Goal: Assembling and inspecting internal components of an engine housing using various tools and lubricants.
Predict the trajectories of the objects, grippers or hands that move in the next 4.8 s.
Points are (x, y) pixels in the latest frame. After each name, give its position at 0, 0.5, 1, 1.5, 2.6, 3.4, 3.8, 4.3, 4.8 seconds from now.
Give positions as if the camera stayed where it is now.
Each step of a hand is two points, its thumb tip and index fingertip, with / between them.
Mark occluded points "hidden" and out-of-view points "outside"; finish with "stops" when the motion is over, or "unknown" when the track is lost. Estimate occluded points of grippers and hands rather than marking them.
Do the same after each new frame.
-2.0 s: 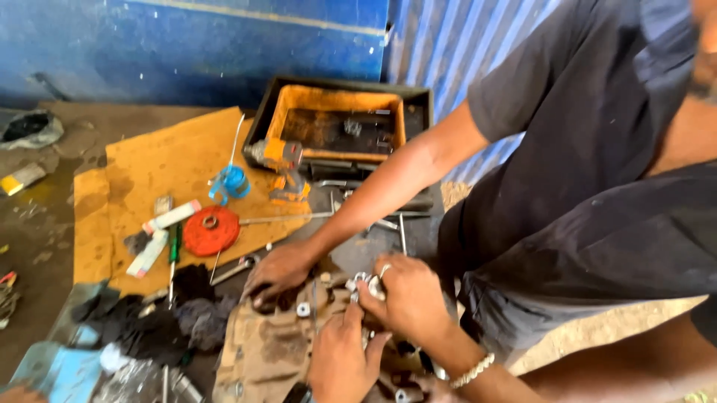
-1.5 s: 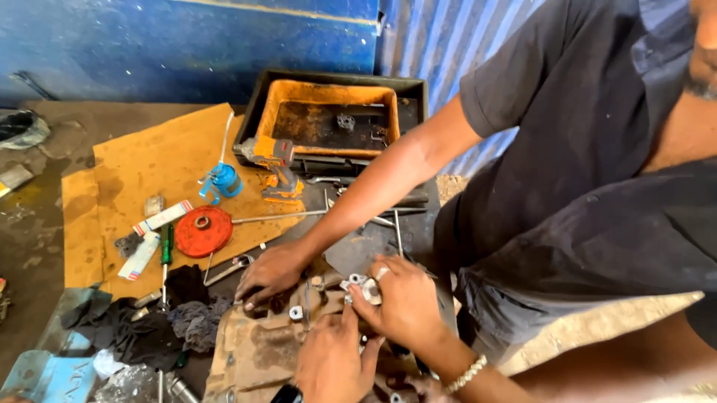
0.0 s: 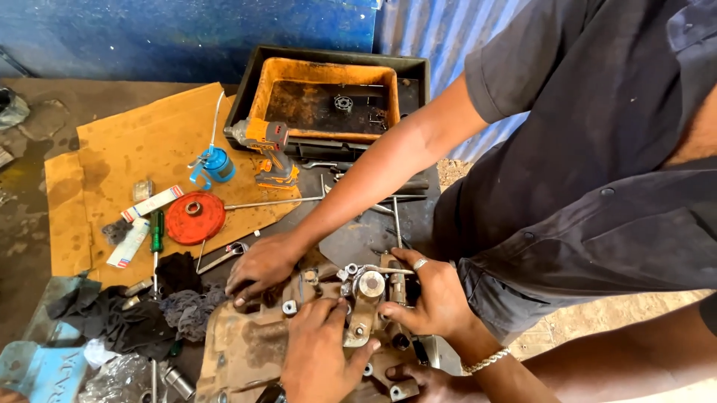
metal gear selector lever assembly: (367, 300) (375, 302) (384, 307) (385, 307) (363, 311) (367, 321) (372, 313) (374, 301) (386, 301)
left hand: (374, 344)/(343, 300) (384, 353)/(341, 290) (384, 355)/(346, 300) (390, 344)/(344, 304) (380, 345)/(349, 296) (378, 343)/(346, 300) (383, 339)/(351, 296) (348, 296)/(343, 258) (363, 275)/(365, 266)
right hand: (381, 308)/(398, 249) (399, 317)/(419, 283) (409, 318)/(422, 286) (408, 323)/(428, 278) (314, 246)/(329, 233) (302, 259)/(328, 245) (317, 247)/(333, 244) (425, 302)/(428, 259) (403, 316)/(414, 270)

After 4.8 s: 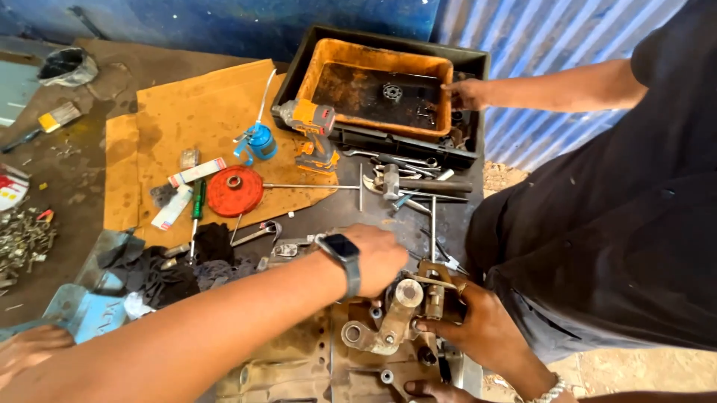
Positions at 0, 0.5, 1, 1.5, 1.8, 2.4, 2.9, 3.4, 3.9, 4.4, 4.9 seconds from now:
left hand: (382, 276)/(385, 267) (394, 284)/(398, 276) (387, 277)/(386, 275) (369, 273)/(374, 267) (370, 275)/(373, 268) (371, 289)/(373, 270) (365, 280)/(368, 266) (360, 291)/(365, 272) (362, 290)/(366, 277) (357, 291)/(362, 274) (353, 279)/(348, 244)
right hand: (418, 325)/(436, 279) (426, 324)/(452, 298) (416, 322)/(439, 296) (445, 343)/(468, 306) (423, 368)/(422, 332) (412, 352)/(415, 325) (423, 343)/(418, 325) (483, 265)/(474, 257) (401, 211)/(400, 265) (401, 223)/(401, 254) (412, 220)/(403, 268)

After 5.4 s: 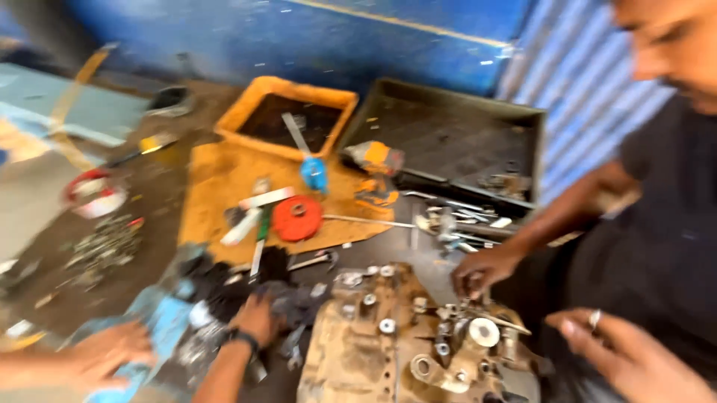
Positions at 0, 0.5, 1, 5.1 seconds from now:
left hand: (283, 315)/(267, 291) (282, 315)/(277, 312) (278, 309)/(275, 304) unknown
right hand: (564, 332)/(558, 326) outside/(586, 387) (539, 342)/(532, 317) (477, 170)/(484, 167)

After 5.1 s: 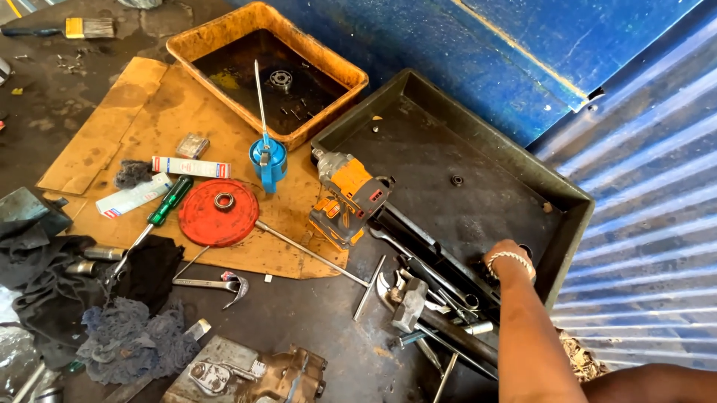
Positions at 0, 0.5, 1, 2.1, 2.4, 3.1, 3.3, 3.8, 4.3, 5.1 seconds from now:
small steel bolts: hidden (531, 221) (472, 260) outside outside hidden hidden hidden hidden hidden
right hand: (492, 254)/(501, 252) (536, 214)/(521, 211) (465, 242)/(457, 236) outside outside outside outside outside outside outside

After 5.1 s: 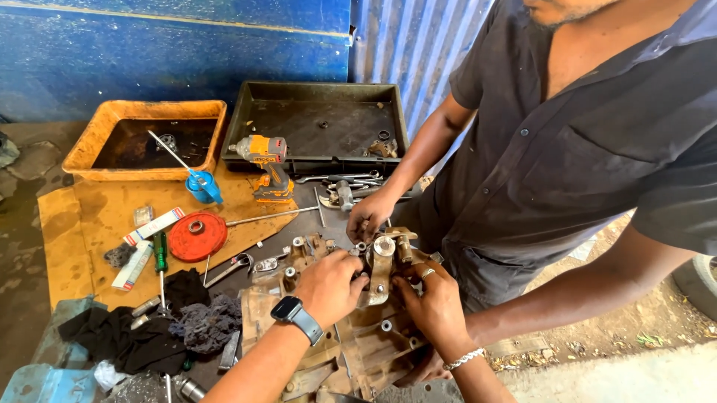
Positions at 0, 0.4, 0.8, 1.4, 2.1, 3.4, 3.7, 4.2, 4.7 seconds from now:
right hand: (398, 281)/(406, 273) (401, 279)/(408, 273) (399, 285)/(400, 269) (399, 279)/(411, 269) (397, 279)/(410, 272) (403, 284)/(411, 280) (398, 281)/(414, 278) (390, 235)/(380, 211) (360, 242)/(361, 243)

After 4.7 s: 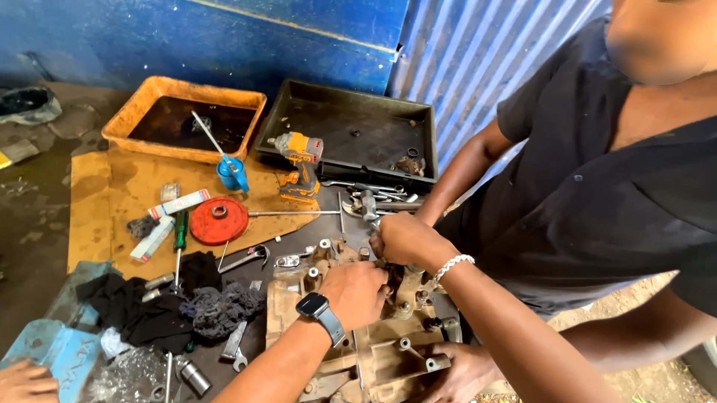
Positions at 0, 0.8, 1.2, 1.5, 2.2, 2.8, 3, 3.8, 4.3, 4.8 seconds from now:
left hand: (384, 289)/(375, 290) (386, 290)/(376, 291) (386, 288)/(376, 290) (386, 287)/(374, 290) (385, 288)/(370, 288) (383, 285)/(365, 285) (381, 283)/(364, 284) (383, 284)/(367, 283) (381, 318)/(369, 292) (396, 290)/(377, 275)
right hand: (387, 251)/(387, 252) (391, 246)/(395, 245) (401, 251)/(398, 249) (396, 246)/(398, 246) (393, 254)/(398, 249) (395, 250)/(397, 250) (395, 251)/(398, 248) (393, 247)/(397, 245) (410, 216)/(427, 226) (439, 234)/(444, 235)

